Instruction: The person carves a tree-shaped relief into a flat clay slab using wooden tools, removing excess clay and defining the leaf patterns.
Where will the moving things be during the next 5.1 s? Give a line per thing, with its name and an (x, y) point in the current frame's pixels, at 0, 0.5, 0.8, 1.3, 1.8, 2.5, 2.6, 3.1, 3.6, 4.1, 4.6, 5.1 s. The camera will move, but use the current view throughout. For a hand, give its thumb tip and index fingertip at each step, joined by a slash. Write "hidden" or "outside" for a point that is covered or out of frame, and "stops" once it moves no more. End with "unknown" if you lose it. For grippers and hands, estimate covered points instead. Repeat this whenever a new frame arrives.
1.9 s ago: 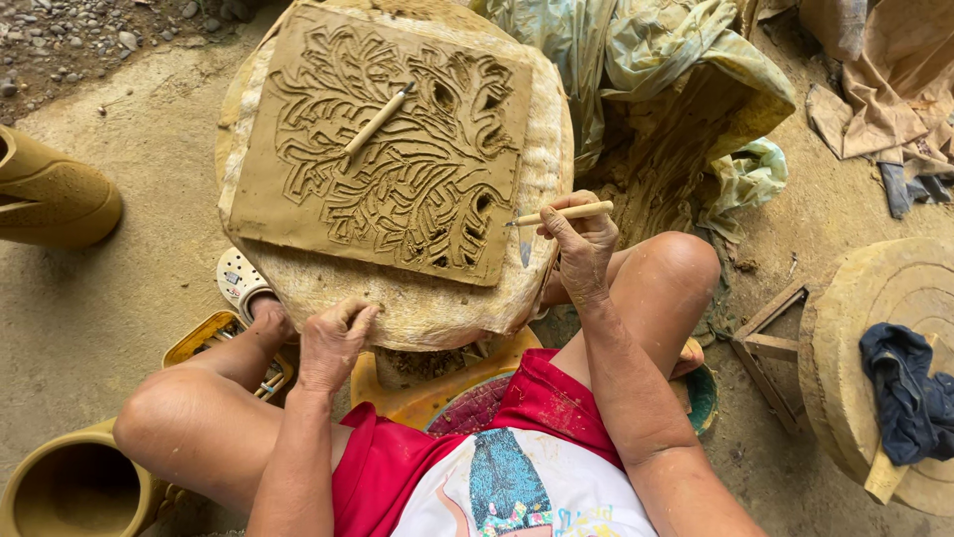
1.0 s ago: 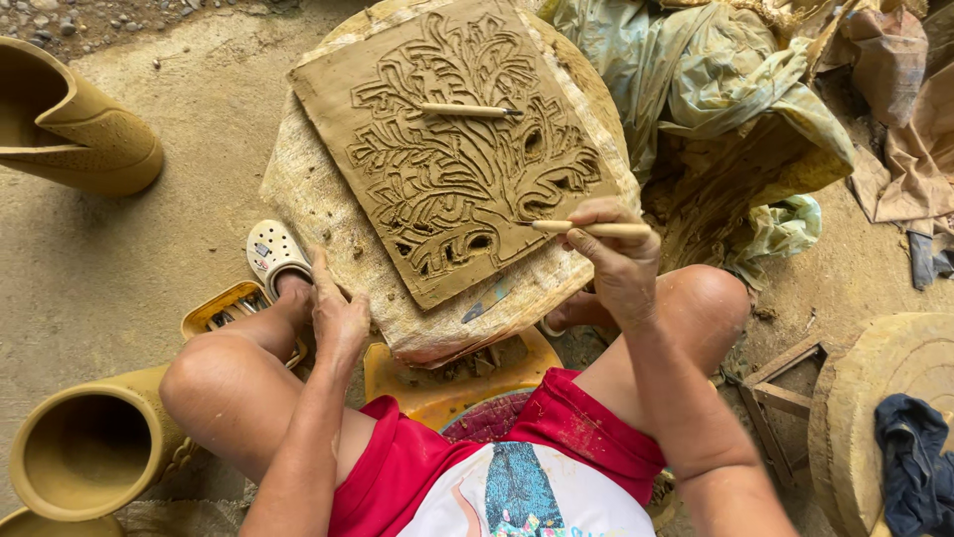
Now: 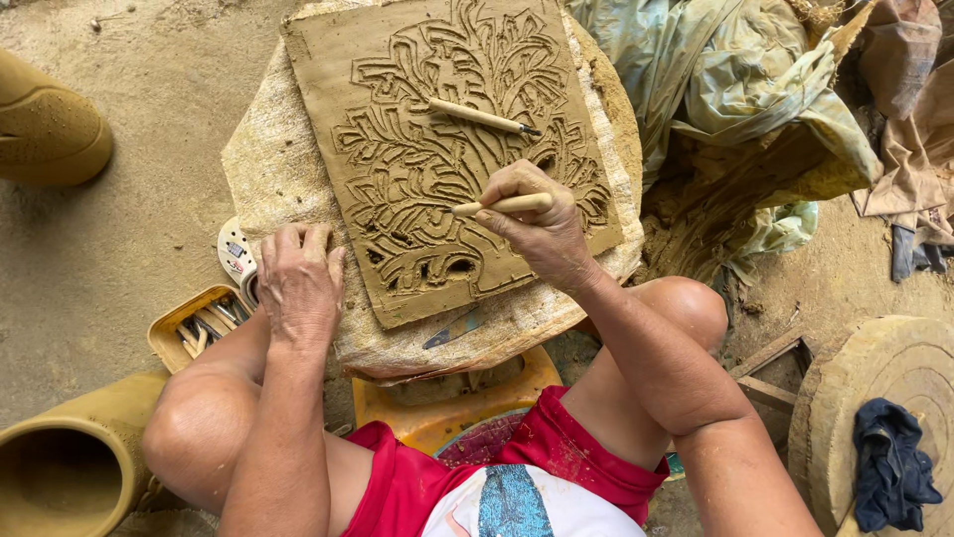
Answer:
wooden-handled carving tool: (501, 206) (489, 211) (456, 228) (441, 229) (436, 233) (437, 228) (443, 220) (442, 224) (441, 224) (435, 226) (441, 225) (441, 214)
left hand: (340, 252)/(323, 229) (331, 241)/(314, 233) (327, 264)/(300, 225) (328, 265)/(306, 220) (326, 268)/(306, 222) (370, 241)/(371, 232) (359, 227)/(360, 226) (318, 230)/(267, 185) (315, 238)/(269, 199) (316, 257)/(280, 216) (384, 247)/(374, 226) (305, 227)/(278, 213)
right hand: (477, 215)/(485, 208) (469, 209)/(473, 210) (422, 232)/(445, 230) (411, 233)/(426, 231) (409, 235)/(418, 229) (429, 245)/(428, 232) (444, 228)/(445, 218) (420, 227)/(425, 224) (414, 229)/(429, 231) (410, 228)/(428, 234) (433, 232)/(431, 216) (420, 211)/(421, 214)

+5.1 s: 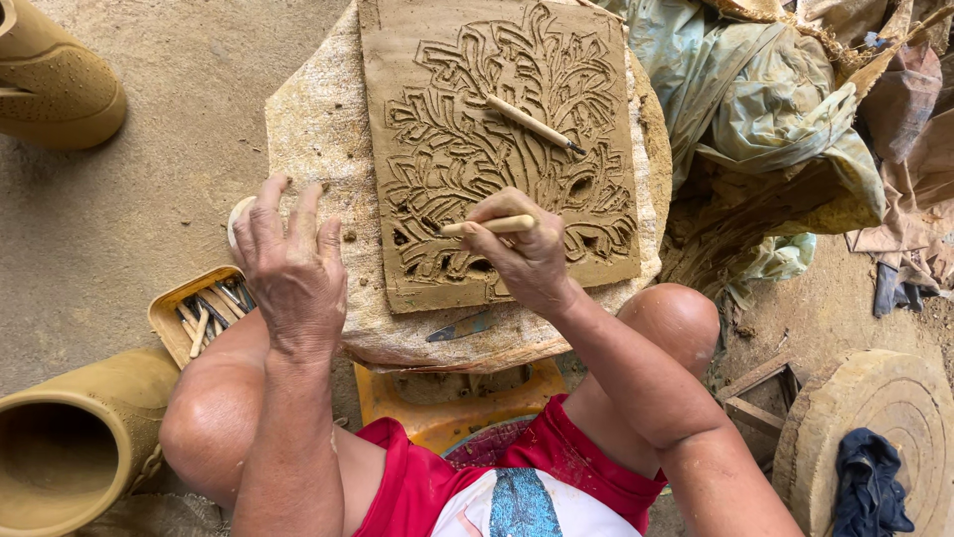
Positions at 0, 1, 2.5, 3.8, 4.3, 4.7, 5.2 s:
wooden-handled carving tool: (487, 225) (496, 217) (573, 192) (588, 197) (550, 216) (552, 216) (565, 207)
left hand: (343, 223)/(318, 206) (370, 223)/(359, 202) (432, 327)/(431, 269) (447, 319)/(432, 244) (444, 318)/(431, 244) (445, 318)/(432, 243) (458, 318)/(456, 250)
right hand: (467, 220)/(467, 223) (475, 213)/(476, 220) (583, 193)/(585, 180) (594, 201)/(594, 186) (530, 225)/(538, 211) (526, 220)/(534, 211) (538, 210)/(548, 201)

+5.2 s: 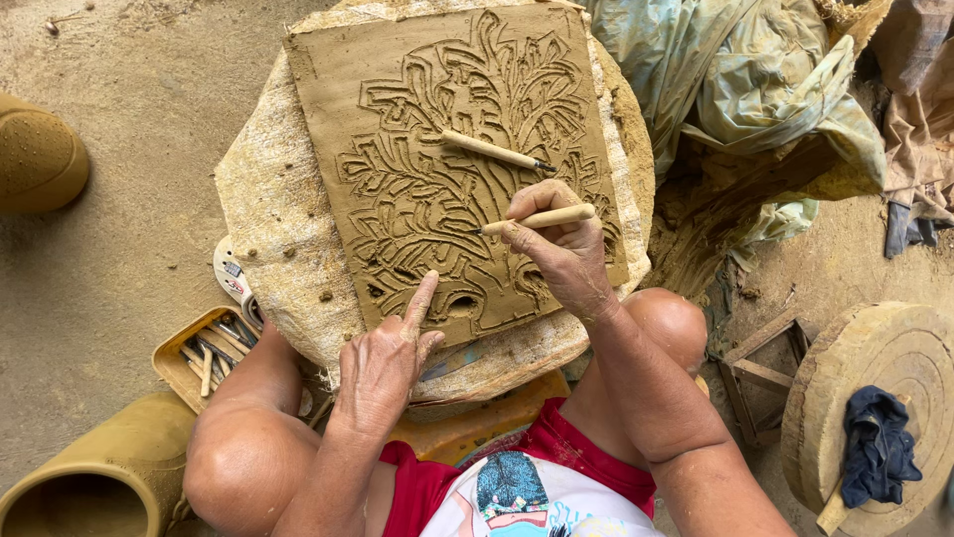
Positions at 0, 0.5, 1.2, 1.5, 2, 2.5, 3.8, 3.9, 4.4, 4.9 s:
wooden-handled carving tool: (535, 221) (542, 222) (521, 255) (539, 252) (600, 244) (596, 228) (626, 227) stops
carved clay slab: (455, 170) (455, 170) (455, 170) (455, 170) (447, 182) (453, 189) (457, 231) stops
round turntable covered with woven sack: (435, 197) (435, 197) (435, 197) (435, 197) (439, 214) (448, 224) (454, 265) stops
left hand: (440, 339)/(428, 271) (319, 284)/(297, 251) (316, 364)/(267, 287) (327, 365)/(277, 292) (350, 360)/(286, 299) (353, 361)/(300, 302) (276, 319)/(276, 311) (293, 318)/(289, 310) (353, 373)/(354, 366) (277, 264)/(277, 272)
right hand: (507, 227)/(516, 216) (517, 229)/(527, 219) (496, 262)/(496, 257) (513, 257)/(513, 251) (573, 251)/(580, 240) (570, 231)/(577, 224) (591, 228)/(598, 221) stops

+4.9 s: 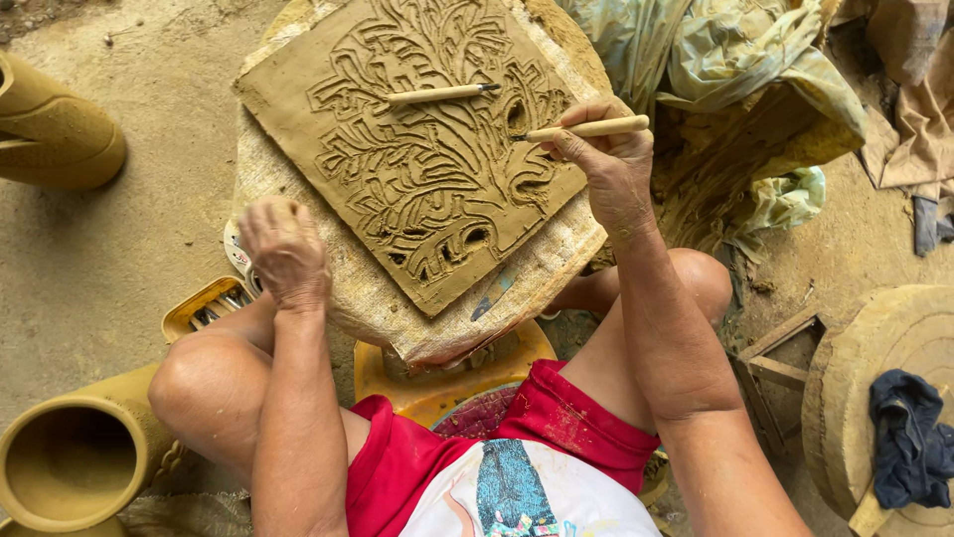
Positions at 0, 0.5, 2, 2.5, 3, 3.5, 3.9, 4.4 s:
wooden-handled carving tool: (584, 128) (585, 140) (552, 171) (534, 187) (528, 174) (528, 179) (519, 183) (525, 172)
left hand: (296, 201)/(296, 209) (320, 256)/(325, 254) (333, 275)/(285, 225) (345, 270)/(284, 219) (355, 280)/(286, 221) (342, 261)/(281, 214) (347, 267)/(293, 211) (350, 269)/(296, 219)
right hand: (557, 131)/(562, 124) (555, 145)/(564, 137) (527, 175)/(523, 167) (504, 193)/(503, 186) (494, 176)/(501, 179) (499, 178)/(507, 184) (494, 182)/(500, 188) (498, 171)/(503, 179)

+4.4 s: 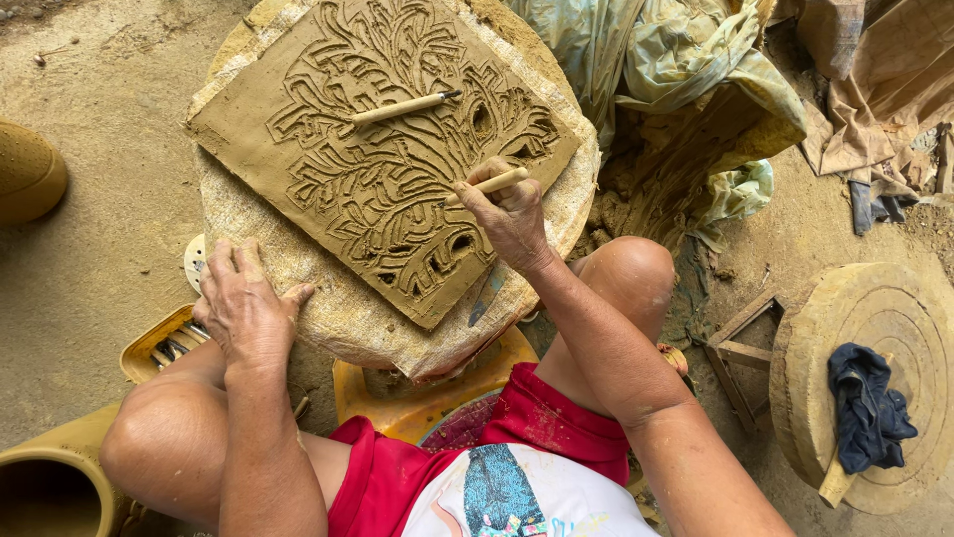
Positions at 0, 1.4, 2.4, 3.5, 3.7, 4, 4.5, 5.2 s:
wooden-handled carving tool: (487, 185) (489, 212) (487, 211) (501, 214) (505, 213) (482, 214) (476, 215) (479, 225)
right hand: (460, 185)/(466, 193) (462, 218)/(467, 217) (463, 217)/(469, 216) (479, 222)/(485, 219) (477, 215)/(483, 222) (460, 215)/(467, 216) (456, 214)/(463, 215) (456, 227)/(464, 227)

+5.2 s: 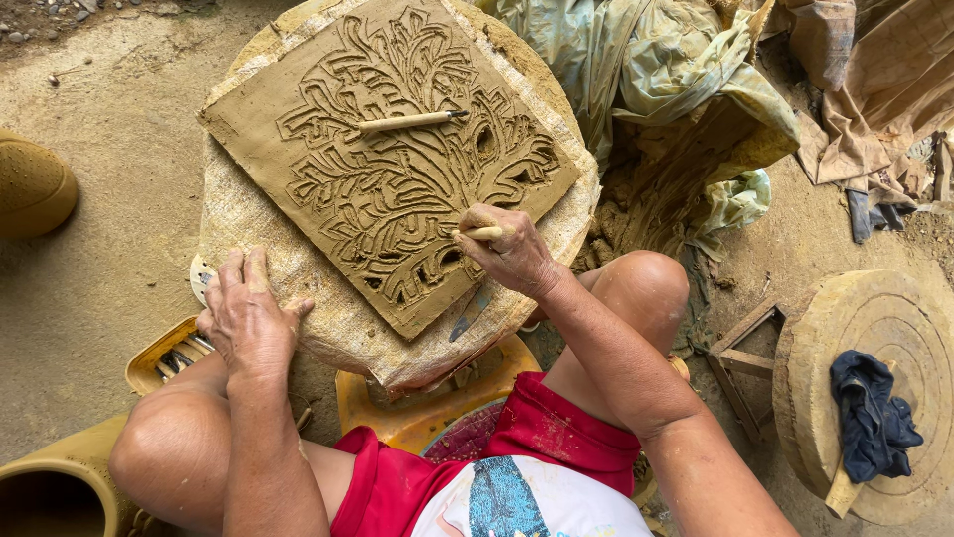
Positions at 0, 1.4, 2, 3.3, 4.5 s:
wooden-handled carving tool: (479, 233) (522, 216) (494, 222) (480, 228) (481, 218)
left hand: (314, 309)/(258, 249) (312, 310)/(258, 249) (312, 310)/(258, 250) (314, 310)/(256, 250) (295, 304)/(245, 255)
right hand: (456, 235)/(464, 234) (501, 211)/(506, 222) (468, 224)/(474, 229) (468, 232)/(473, 229) (463, 222)/(472, 220)

